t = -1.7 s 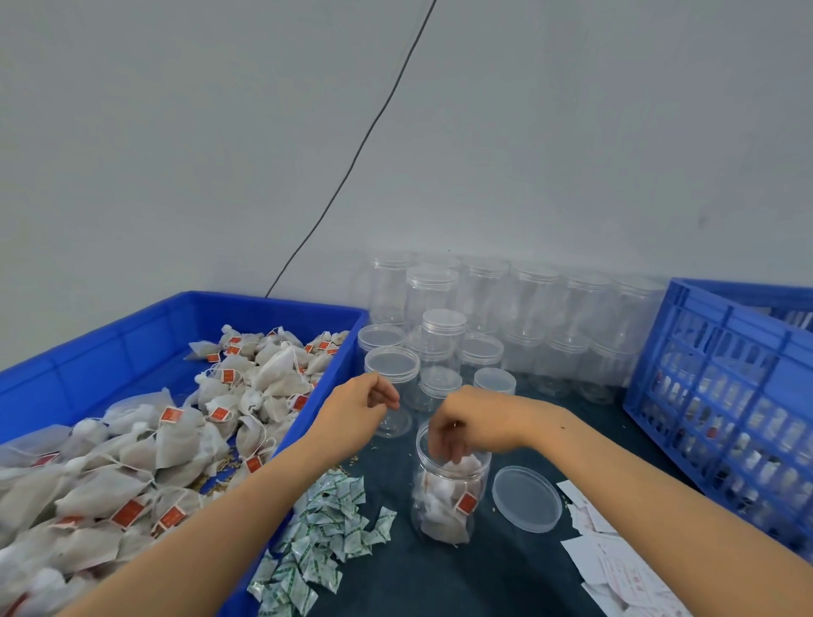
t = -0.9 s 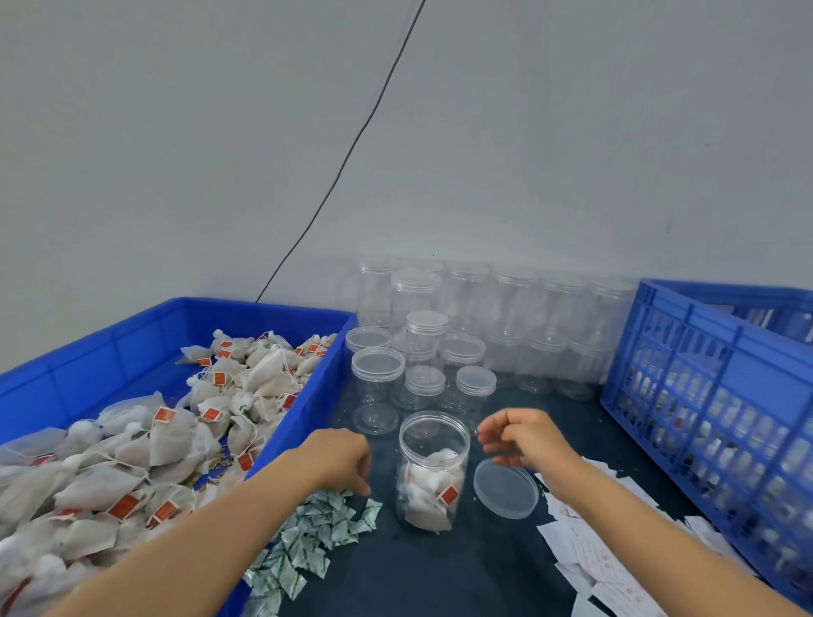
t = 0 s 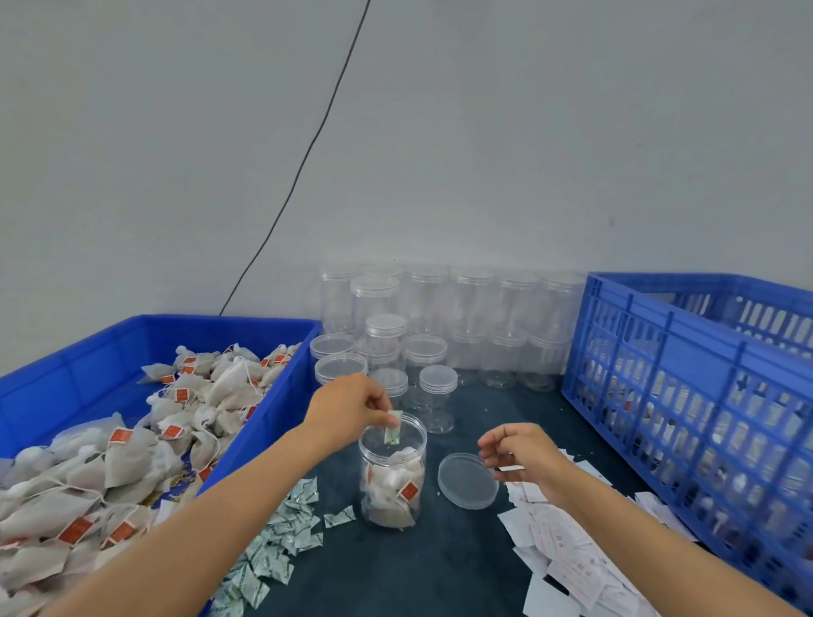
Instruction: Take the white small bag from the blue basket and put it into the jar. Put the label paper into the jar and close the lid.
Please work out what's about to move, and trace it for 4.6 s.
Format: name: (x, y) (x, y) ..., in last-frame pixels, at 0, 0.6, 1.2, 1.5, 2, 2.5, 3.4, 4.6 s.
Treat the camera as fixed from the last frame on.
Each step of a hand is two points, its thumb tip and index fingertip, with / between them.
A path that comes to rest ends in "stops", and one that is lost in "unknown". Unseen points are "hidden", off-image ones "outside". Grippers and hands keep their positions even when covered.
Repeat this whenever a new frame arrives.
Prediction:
clear plastic jar: (393, 473) (393, 473) (396, 473) (395, 473) (393, 468) (405, 459) stops
small green-white sachet: (393, 429) (399, 441) (405, 452) (405, 452) (403, 449) (403, 448) (405, 445) hidden
white paper label: hidden hidden (547, 486) (540, 494) (502, 406) (409, 453) (427, 446) (413, 455)
left hand: (400, 420)/(388, 421) (407, 429)/(401, 421) (420, 463)/(409, 404) (417, 481)/(409, 401) (417, 477)/(385, 383) (416, 495)/(399, 418) (416, 487)/(400, 414) (420, 490)/(404, 415)
right hand: (510, 456)/(481, 451) (567, 464)/(554, 462) (533, 498)/(541, 478) (532, 500)/(543, 491) (500, 402)/(512, 419) (407, 433)/(404, 436) (422, 412)/(427, 417) (404, 433)/(405, 440)

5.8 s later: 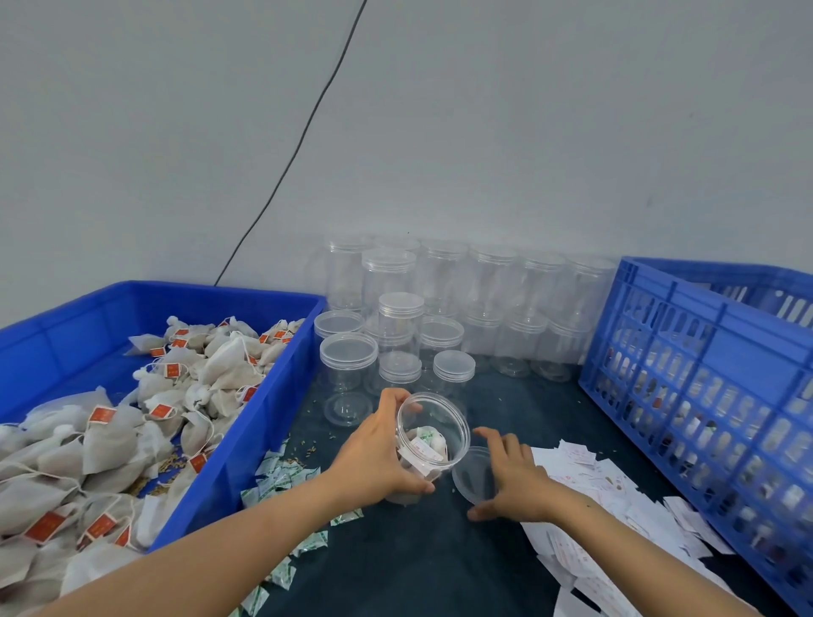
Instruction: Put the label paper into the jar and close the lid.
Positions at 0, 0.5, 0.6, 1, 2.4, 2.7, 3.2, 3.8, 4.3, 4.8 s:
clear plastic jar: (423, 447) (425, 445) (420, 445) (418, 438) (406, 389) (400, 384) (398, 376) (396, 371) (402, 366) (387, 417)
clear round plastic lid: (479, 476) (480, 421) (464, 423) (444, 410) (448, 363) (443, 359) (454, 357) (440, 342) (461, 332) (425, 400)
left hand: (436, 487)/(417, 403) (429, 492)/(420, 401) (426, 491)/(419, 403) (447, 480)/(439, 387) (382, 357)/(411, 385) (376, 357)/(407, 378) (375, 343)/(396, 353) (359, 341)/(406, 362) (369, 341)/(414, 361) (387, 370)/(415, 441)
right hand: (461, 510)/(474, 427) (456, 460)/(456, 367) (445, 460)/(442, 366) (409, 428)/(411, 357) (429, 348)/(422, 308) (424, 347)/(429, 308) (445, 321)/(439, 303) (424, 329)/(423, 299) (428, 319)/(430, 305) (405, 417)/(379, 348)

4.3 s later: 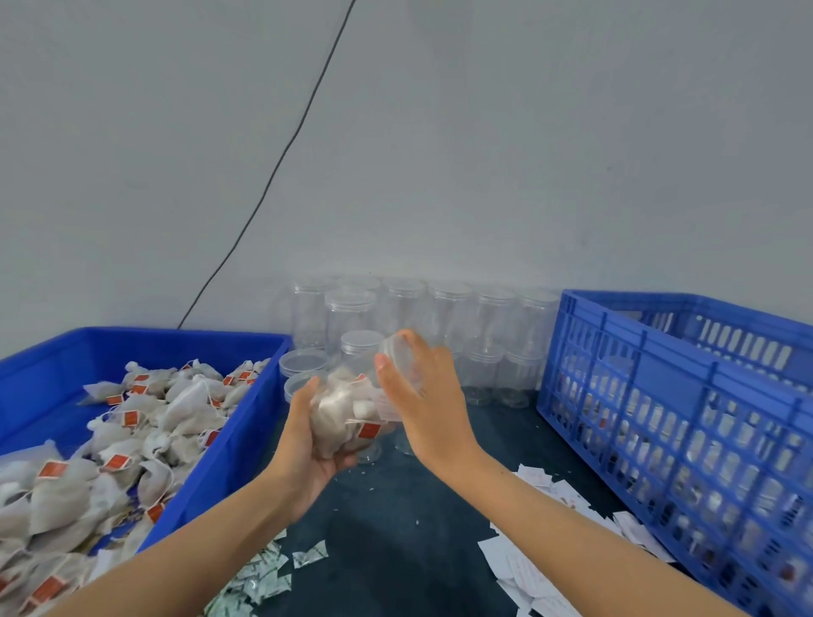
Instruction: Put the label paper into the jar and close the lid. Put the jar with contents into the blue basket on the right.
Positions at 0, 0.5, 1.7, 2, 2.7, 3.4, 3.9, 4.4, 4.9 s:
clear plastic jar: (358, 402) (345, 451) (365, 418) (439, 388) (701, 283) outside (809, 496) hidden hidden
clear round plastic lid: (401, 369) (377, 434) (400, 382) (473, 346) (735, 244) outside outside hidden hidden
left hand: (328, 379)/(372, 396) (346, 406)/(373, 474) (330, 397)/(373, 416) (398, 375)/(433, 382) (667, 264)/(670, 249) outside/(807, 385) outside/(775, 445) (770, 284)/(774, 323) (504, 361)/(524, 355)
right hand: (377, 357)/(383, 343) (359, 450)/(334, 387) (377, 371)/(381, 348) (449, 323)/(475, 313) (704, 223)/(733, 203) (801, 409)/(800, 371) (777, 466)/(762, 446) (739, 319)/(729, 334) (532, 365)/(520, 365)

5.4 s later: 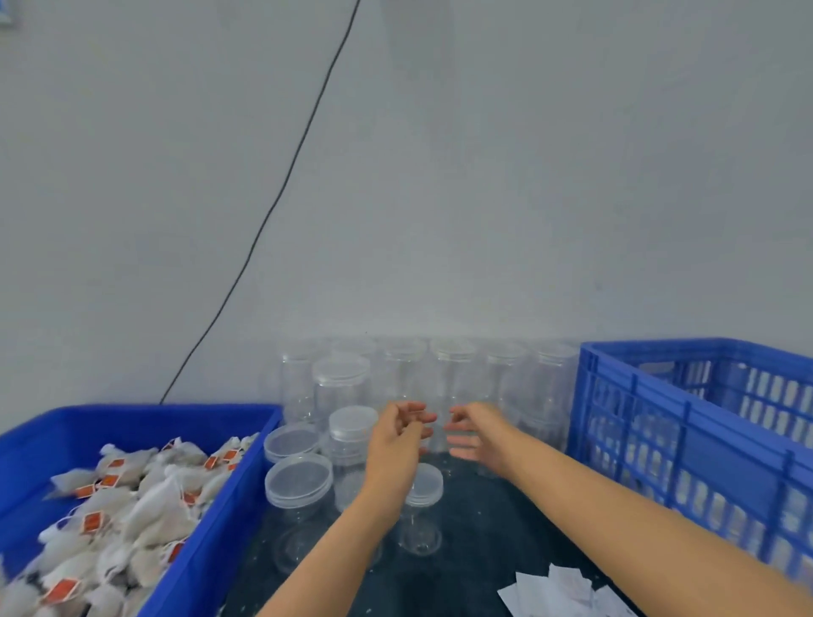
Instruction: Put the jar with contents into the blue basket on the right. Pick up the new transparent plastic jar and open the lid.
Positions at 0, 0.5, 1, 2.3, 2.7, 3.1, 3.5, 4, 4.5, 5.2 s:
clear plastic jar: (343, 397) (343, 397) (322, 358) outside outside outside outside outside stops
clear round plastic lid: (342, 369) (342, 369) (320, 324) (439, 593) (445, 616) (468, 594) (475, 594) (474, 600) (471, 600) (477, 610)
left hand: (412, 426)/(424, 410) (343, 374)/(297, 355) (325, 352)/(289, 327) outside/(443, 579) outside/(452, 579) outside/(452, 567) outside/(452, 576) outside/(451, 578) outside/(450, 570) outside/(450, 564)
right hand: (451, 420)/(446, 420) (394, 368)/(386, 371) (350, 341)/(339, 344) (412, 564)/(426, 531) outside/(419, 572) (432, 559)/(446, 540) (437, 581)/(460, 537) outside/(431, 550) outside/(427, 562) outside/(410, 545)

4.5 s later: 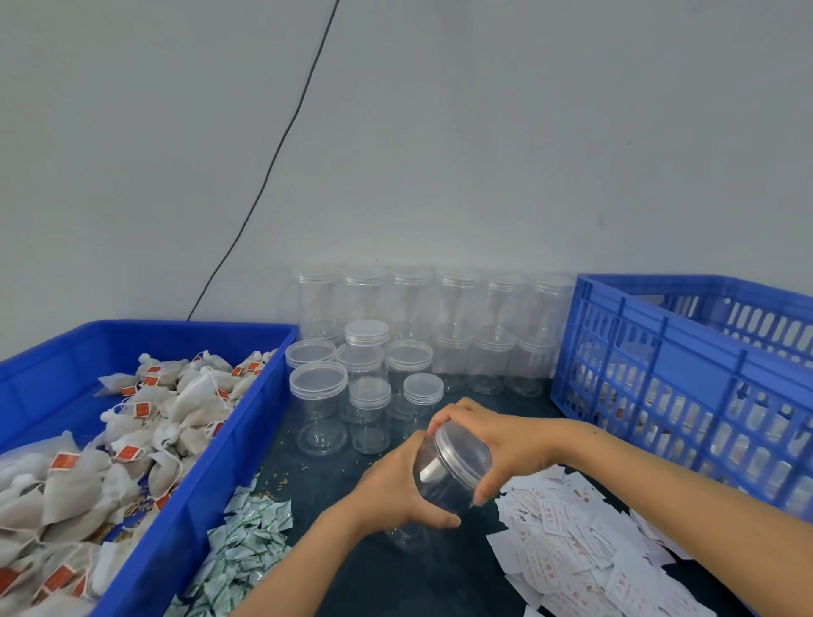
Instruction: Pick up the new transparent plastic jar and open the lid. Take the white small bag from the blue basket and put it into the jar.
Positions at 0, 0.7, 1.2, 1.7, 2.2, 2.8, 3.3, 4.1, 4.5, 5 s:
clear plastic jar: (433, 491) (434, 492) (430, 495) (387, 503) (383, 493) (381, 487) stops
clear round plastic lid: (465, 457) (469, 460) (458, 458) (459, 483) (449, 504) (446, 501) stops
bunch of white tea bags: hidden hidden hidden hidden hidden hidden (32, 513) (64, 467) (120, 429) (249, 369)
left hand: (462, 523)/(448, 445) (462, 524)/(448, 443) (454, 522)/(440, 439) (407, 542)/(389, 459) (392, 536)/(373, 468) (173, 443)/(181, 432) (31, 535)/(4, 492) (107, 425)/(124, 431) (91, 382)/(146, 379) (241, 356)/(256, 339)
right hand: (472, 501)/(430, 435) (459, 496)/(416, 421) (469, 484)/(415, 435) (443, 510)/(469, 462) (439, 501)/(441, 465) (252, 423)/(220, 412) (87, 509)/(74, 496) (5, 501)/(44, 404) (85, 432)/(109, 387) (220, 368)/(226, 357)

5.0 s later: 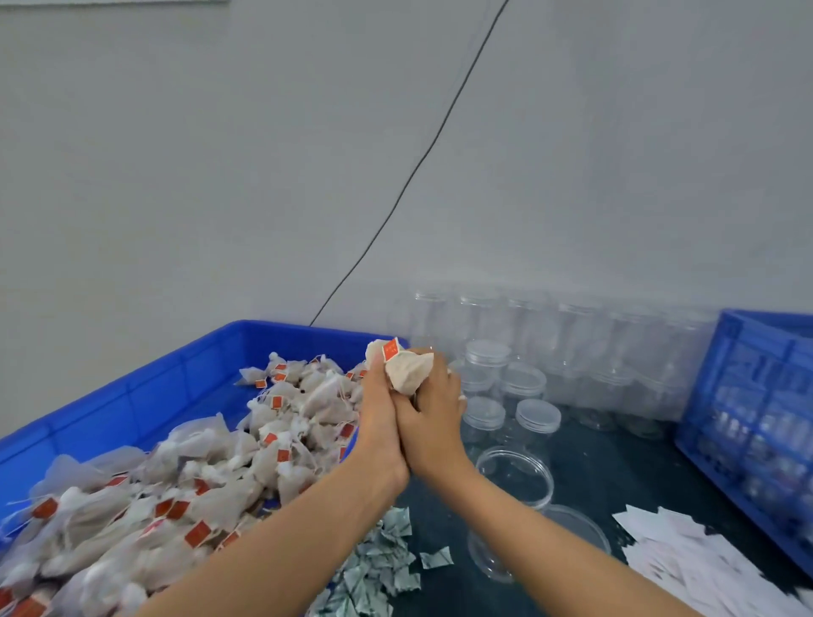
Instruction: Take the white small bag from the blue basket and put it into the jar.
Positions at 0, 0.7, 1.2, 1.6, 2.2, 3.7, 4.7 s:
bunch of white tea bags: (403, 379) (439, 433) (449, 455) (439, 451) (433, 448) (431, 459) (441, 467)
white tea bag with red tag: hidden hidden (510, 384) (516, 496) (503, 538) stops
white tea bag with red tag: hidden hidden hidden hidden (478, 401) (505, 513) (505, 513)
white tea bag with red tag: hidden hidden hidden hidden hidden (481, 414) (506, 504)
left hand: (390, 366)/(407, 352) (467, 416)/(453, 416) (479, 438)/(473, 420) (447, 410)/(455, 426) (424, 398)/(454, 416) (442, 411)/(455, 426) (445, 407)/(479, 439)
right hand: (384, 376)/(387, 366) (458, 357)/(451, 367) (493, 372)/(504, 362) (490, 447)/(497, 433) (480, 407)/(484, 404) (484, 393)/(484, 399) (433, 437)/(437, 403)

